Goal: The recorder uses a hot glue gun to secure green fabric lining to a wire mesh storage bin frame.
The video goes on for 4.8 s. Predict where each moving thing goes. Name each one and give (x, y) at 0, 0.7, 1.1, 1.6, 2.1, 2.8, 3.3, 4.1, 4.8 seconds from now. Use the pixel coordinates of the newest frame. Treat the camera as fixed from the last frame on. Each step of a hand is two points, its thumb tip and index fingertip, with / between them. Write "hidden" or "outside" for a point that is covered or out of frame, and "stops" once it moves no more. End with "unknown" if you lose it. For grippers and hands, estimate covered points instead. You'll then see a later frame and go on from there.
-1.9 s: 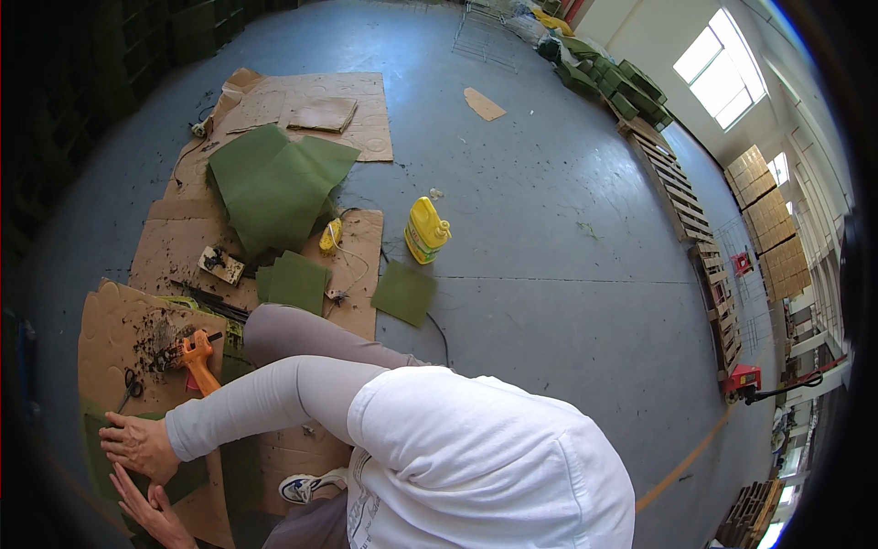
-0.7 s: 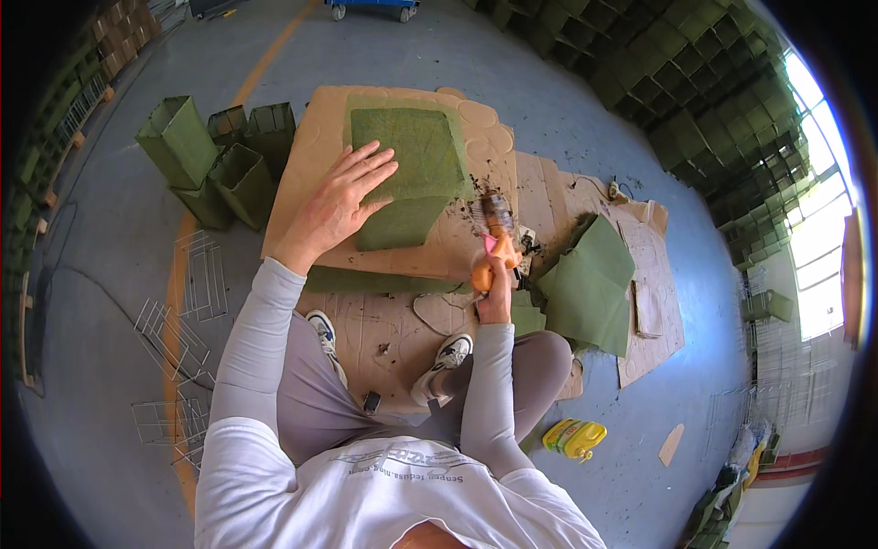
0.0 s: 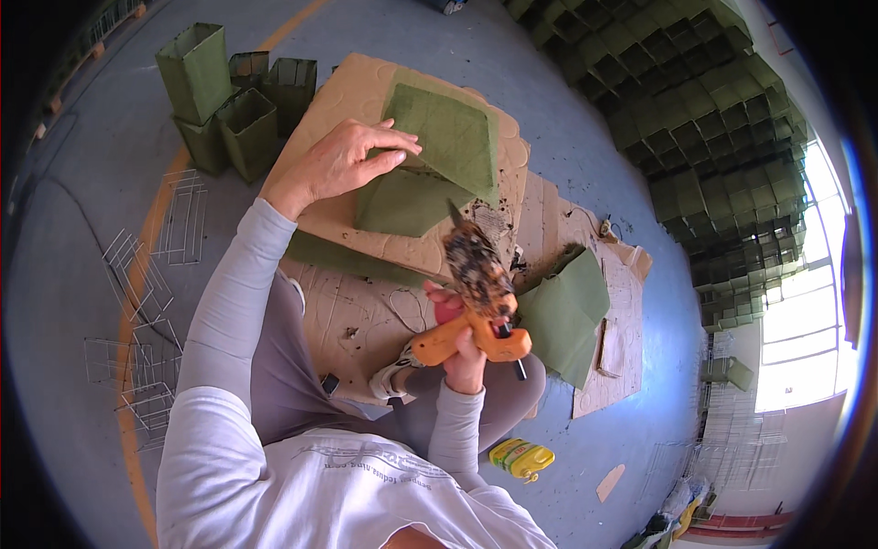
orange hot glue gun: (480, 299) (434, 273) (432, 269) (434, 269) (438, 267) (450, 272) (458, 272) (465, 272) (476, 274)
right hand: (462, 336)/(449, 298) (400, 301)/(398, 282) (395, 296)/(394, 282) (396, 296)/(395, 283) (402, 297)/(403, 282) (414, 294)/(416, 286) (423, 297)/(425, 284) (432, 294)/(432, 288) (442, 296)/(442, 287)

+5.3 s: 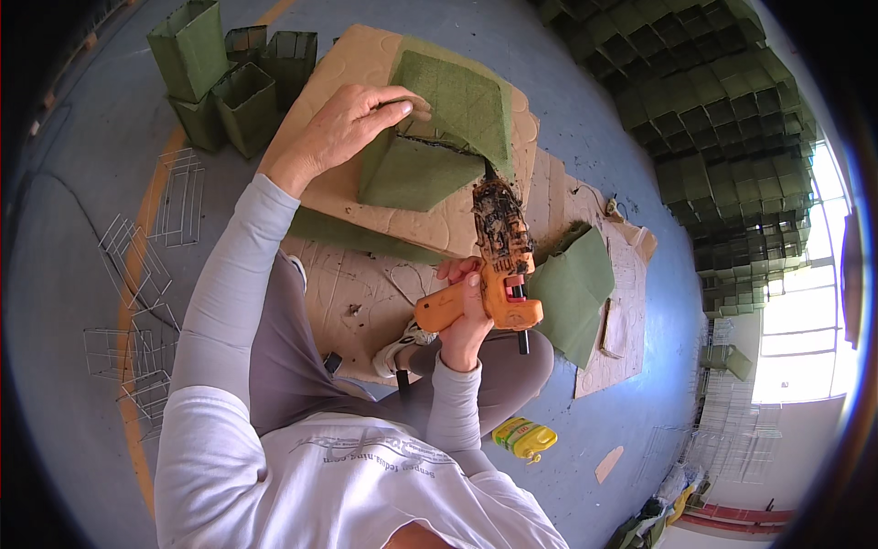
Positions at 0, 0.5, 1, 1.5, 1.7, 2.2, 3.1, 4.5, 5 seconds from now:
orange hot glue gun: (502, 258) (516, 262) (514, 261) (504, 262) (505, 260) (486, 258) (462, 251) (465, 263) (538, 260)
left hand: (411, 107)/(418, 107) (413, 101)/(417, 102) (416, 97)/(420, 97) (416, 97)/(419, 98) (417, 96)/(421, 101) (418, 98)/(421, 93) (418, 99)/(418, 93) (419, 97)/(420, 93) (401, 128)/(418, 126)
right hand: (468, 273)/(468, 267) (485, 272)/(483, 267) (486, 267)/(484, 263) (474, 270)/(476, 264) (477, 270)/(476, 264) (454, 271)/(453, 263) (429, 269)/(428, 261) (430, 288)/(427, 271) (523, 258)/(517, 245)

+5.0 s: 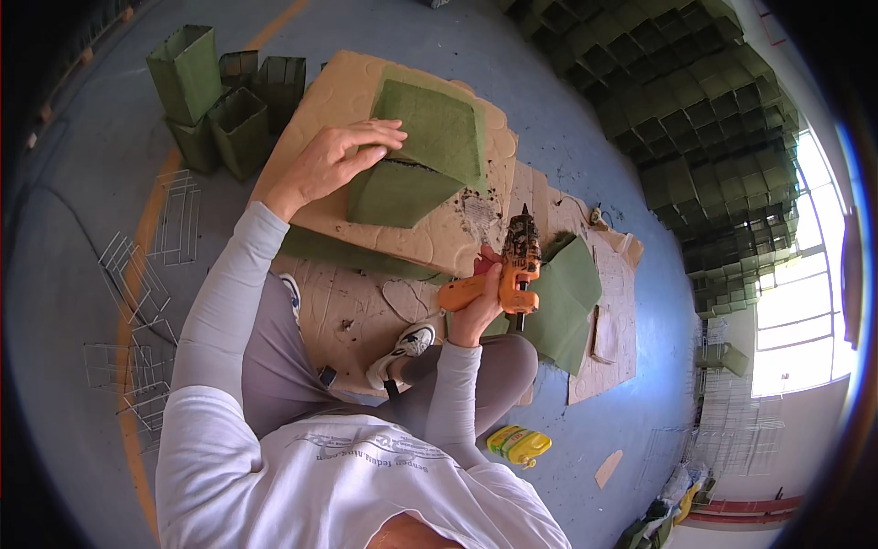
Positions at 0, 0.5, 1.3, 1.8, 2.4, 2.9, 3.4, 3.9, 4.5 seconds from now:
orange hot glue gun: (516, 268) (499, 241) (476, 226) (532, 208) (521, 195) (514, 190) (511, 192) (507, 212) (500, 233)
green fabric-covered wire bin: (418, 148) (419, 143) (414, 153) (430, 132) (414, 131) stops
left hand: (381, 152)/(397, 149) (365, 150)/(372, 154) (402, 82)/(401, 79) (416, 179)/(426, 158) (423, 204)/(435, 195) (415, 209)/(432, 197) stops
right hand: (501, 266)/(495, 255) (505, 253)/(479, 222) (482, 233)/(467, 209) (541, 214)/(518, 195) (543, 204)/(512, 194) (538, 196)/(510, 194) (534, 196)/(508, 196) (526, 219)/(503, 218) (515, 244)/(490, 247)

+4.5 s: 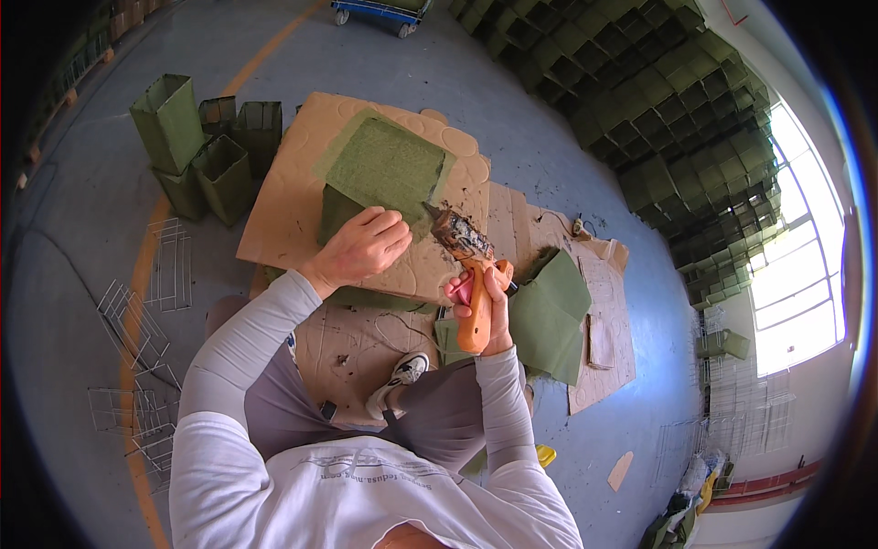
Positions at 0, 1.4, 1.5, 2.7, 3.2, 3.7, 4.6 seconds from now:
orange hot glue gun: (476, 261) (481, 218) (481, 218) (477, 243) (457, 301) (419, 274) (401, 265)
green fabric-covered wire bin: (380, 176) (384, 177) (384, 176) (400, 175) (394, 173) stops
left hand: (391, 248)/(405, 234) (391, 245)/(405, 233) (391, 245)/(405, 233) (359, 188)/(360, 153) (360, 187)/(365, 176) (363, 165)/(371, 157) (361, 169)/(370, 162)
right hand: (491, 270)/(468, 275) (498, 224)/(472, 222) (498, 221)/(473, 219) (469, 236)/(462, 224) (428, 321)/(429, 303) (384, 298)/(387, 285) (372, 285)/(373, 282)

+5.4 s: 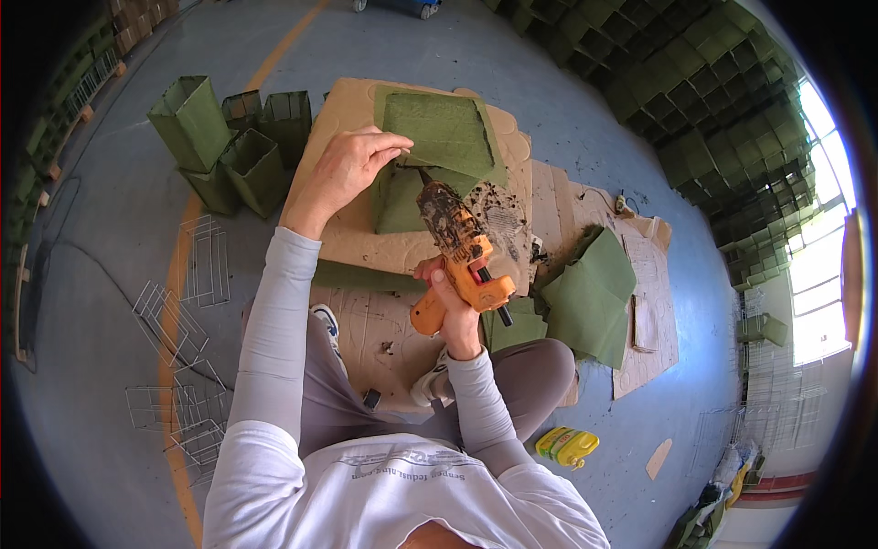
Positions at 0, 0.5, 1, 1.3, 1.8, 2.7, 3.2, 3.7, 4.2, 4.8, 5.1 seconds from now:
orange hot glue gun: (461, 253) (470, 251) (477, 251) (484, 249) (492, 251) (509, 252) (512, 251) (509, 253) (497, 256) (490, 257) (479, 257)
green fabric-covered wire bin: (434, 151) (435, 151) (434, 150) (433, 151) (434, 151) (429, 159) (421, 168) stops
left hand: (398, 150)/(406, 142) (398, 150)/(407, 141) (398, 147)/(407, 139) (398, 147)/(407, 138) (398, 147)/(406, 138) (403, 142)/(409, 133) (409, 131)/(416, 123) stops
right hand: (434, 271)/(434, 268) (443, 270)/(442, 268) (451, 270)/(448, 265) (457, 266)/(456, 265) (467, 265)/(465, 263) (489, 259)/(489, 256) (508, 251)/(500, 252) (505, 253)/(496, 255) (493, 256)/(487, 258) (481, 258)/(476, 258) (473, 267)/(466, 260)

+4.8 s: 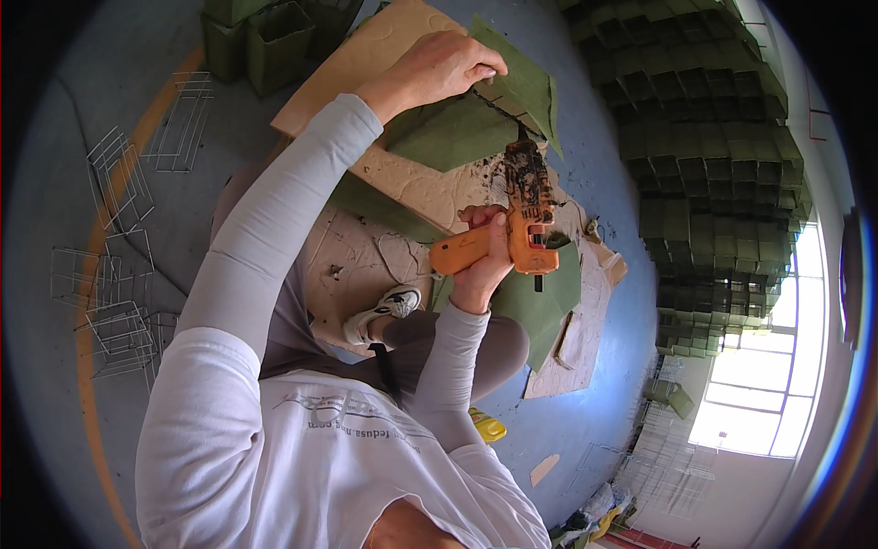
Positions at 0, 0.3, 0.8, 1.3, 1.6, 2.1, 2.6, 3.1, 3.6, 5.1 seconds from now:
orange hot glue gun: (524, 217) (515, 212) (516, 238) (486, 222) (494, 223) stops
green fabric-covered wire bin: (480, 107) (479, 107) (488, 102) (501, 95) (508, 101) (502, 100) (497, 75) (493, 79) (497, 81) (505, 101)
left hand: (493, 70)/(498, 68) (491, 71)/(496, 67) (469, 83)/(481, 76) (441, 89)/(473, 90) (442, 95)/(473, 93) (432, 86)/(455, 82) (547, 136)/(541, 93) (535, 157)/(523, 108) (540, 156)/(522, 104) (455, 50)/(428, 52)
right hand: (499, 214)/(491, 212) (490, 219)/(481, 210) (515, 232)/(500, 216) (499, 218)/(481, 203) (490, 229)/(476, 236) (539, 154)/(517, 159) (580, 123)/(564, 99) (555, 126)/(529, 98) (568, 86)/(551, 68) (568, 167)/(542, 160)

